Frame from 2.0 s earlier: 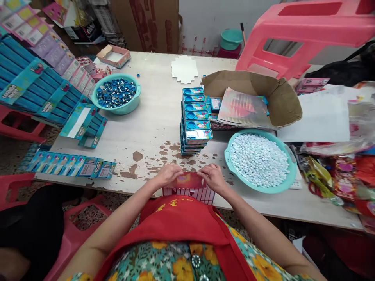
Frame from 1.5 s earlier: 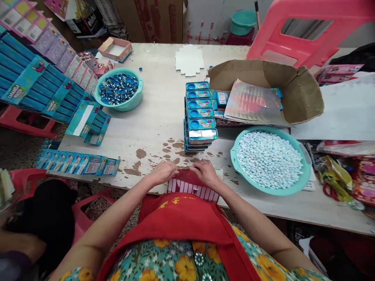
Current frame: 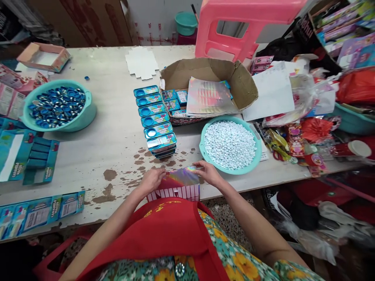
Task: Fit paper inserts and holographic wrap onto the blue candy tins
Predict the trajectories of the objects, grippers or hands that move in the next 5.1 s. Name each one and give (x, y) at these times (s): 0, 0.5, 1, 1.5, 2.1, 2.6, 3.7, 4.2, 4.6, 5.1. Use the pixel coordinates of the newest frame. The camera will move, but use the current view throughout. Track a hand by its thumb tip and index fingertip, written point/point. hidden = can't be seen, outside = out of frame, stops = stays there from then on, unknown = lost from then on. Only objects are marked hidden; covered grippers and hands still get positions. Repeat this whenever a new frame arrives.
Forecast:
left hand: (164, 173)/(165, 177) (193, 172)/(192, 172) (192, 168)/(190, 172) (190, 166)/(189, 170) (191, 169)/(190, 170) (198, 169)/(201, 166) unknown
right hand: (193, 171)/(193, 166) (195, 167)/(196, 167) (196, 170)/(194, 168) (199, 179)/(196, 179) (201, 178)/(201, 180) (208, 168)/(210, 169) (195, 184)/(198, 183) (193, 180)/(195, 175) (189, 174)/(187, 163) (191, 177)/(186, 167)

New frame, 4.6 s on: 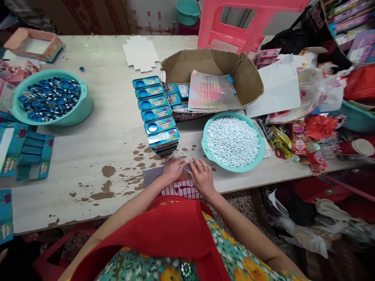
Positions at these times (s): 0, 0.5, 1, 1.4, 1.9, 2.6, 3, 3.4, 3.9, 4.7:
holographic sticker sheet: (174, 183) (173, 185) (175, 183) (163, 185) (163, 185) (163, 185) (163, 185) (163, 185) (174, 181) (172, 183)
holographic sticker strip: hidden hidden (199, 172) (196, 152) (169, 164) (148, 128) (155, 128) (154, 126) (160, 126) (160, 126)
left hand: (185, 163)/(185, 167) (186, 164)/(186, 167) (188, 161)/(190, 157) (175, 164)/(177, 170) (167, 167)/(164, 155) (133, 129)/(139, 141) (140, 135)/(142, 143) (138, 137)/(141, 125) (166, 166)/(165, 165) (177, 161)/(177, 165)
right hand: (190, 172)/(188, 161) (192, 175)/(187, 165) (201, 171)/(204, 174) (202, 155)/(204, 158) (182, 164)/(189, 167) (152, 124)/(160, 127) (160, 122)/(163, 123) (157, 123)/(167, 113) (184, 149)/(187, 147) (184, 176)/(180, 168)

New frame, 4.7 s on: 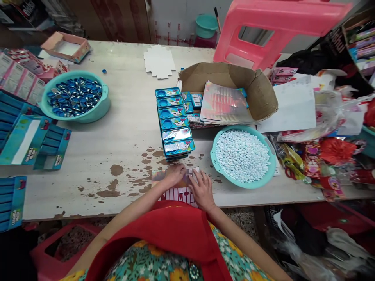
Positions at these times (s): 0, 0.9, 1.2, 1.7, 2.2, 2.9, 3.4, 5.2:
holographic sticker strip: hidden (170, 134) (168, 123) (173, 122) stops
holographic sticker strip: hidden hidden hidden hidden hidden (197, 186) (175, 146) (170, 111)
left hand: (185, 169)/(185, 173) (163, 140)/(166, 136) (160, 123)/(158, 122) (155, 153)/(155, 156) (181, 170)/(181, 171) (185, 171)/(189, 168) (170, 152)/(172, 157) (174, 166)/(170, 163)
right hand: (192, 184)/(188, 176) (176, 133)/(179, 135) (174, 119)/(179, 119) (199, 149)/(198, 148) (195, 176)/(200, 167) (200, 182)/(203, 185) (187, 146)/(186, 146) (195, 177)/(198, 174)

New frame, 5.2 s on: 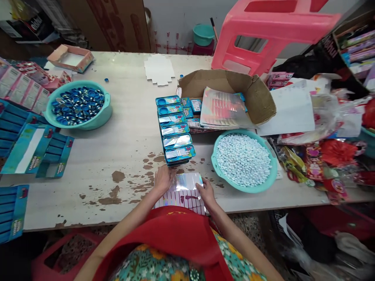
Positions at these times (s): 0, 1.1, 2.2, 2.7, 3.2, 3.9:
holographic sticker sheet: (183, 192) (179, 196) (177, 199) (177, 199) (179, 193) (174, 195)
holographic sticker strip: hidden hidden (163, 110) (170, 111) stops
left hand: (176, 172)/(172, 169) (181, 176)/(182, 179) (155, 113)/(157, 109) (158, 125)/(155, 129) (177, 179)/(174, 174) (176, 176)/(176, 178)
right hand: (197, 183)/(200, 179) (186, 189)/(183, 179) (170, 107)/(171, 109) (180, 104)/(184, 103) unknown

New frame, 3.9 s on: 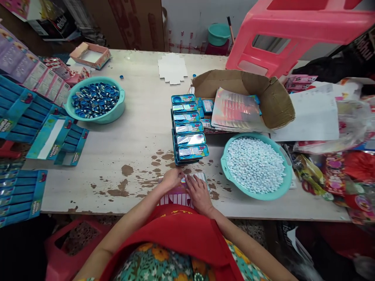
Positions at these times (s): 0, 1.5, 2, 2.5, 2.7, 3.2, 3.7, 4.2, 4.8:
pack of blue candy tins: (189, 127) (189, 127) (140, 156) (111, 174) stops
left hand: (183, 175)/(184, 177) (171, 103)/(168, 99) unknown
right hand: (189, 188)/(186, 180) (191, 92)/(201, 88) unknown

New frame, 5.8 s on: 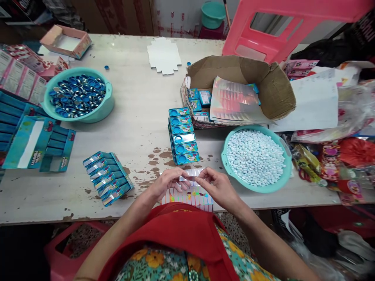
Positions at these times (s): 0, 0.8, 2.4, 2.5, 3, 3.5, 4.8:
holographic sticker sheet: (187, 194) (187, 194) (187, 194) (188, 189) (185, 193) (184, 201) (192, 198)
pack of blue candy tins: (183, 137) (183, 137) (213, 147) stops
holographic sticker strip: (190, 178) (182, 158) (211, 169) stops
left hand: (185, 174)/(189, 177) (175, 158)/(176, 156) (196, 148)/(197, 151) (190, 159)/(187, 163) (177, 180)/(174, 179) (179, 178)/(177, 182) (194, 178)/(197, 173)
right hand: (196, 178)/(200, 182) (189, 156)/(192, 159) (226, 161)/(212, 159) (219, 171)/(215, 170) (212, 187)/(211, 187) (211, 197)/(214, 193) (203, 194)/(203, 195)

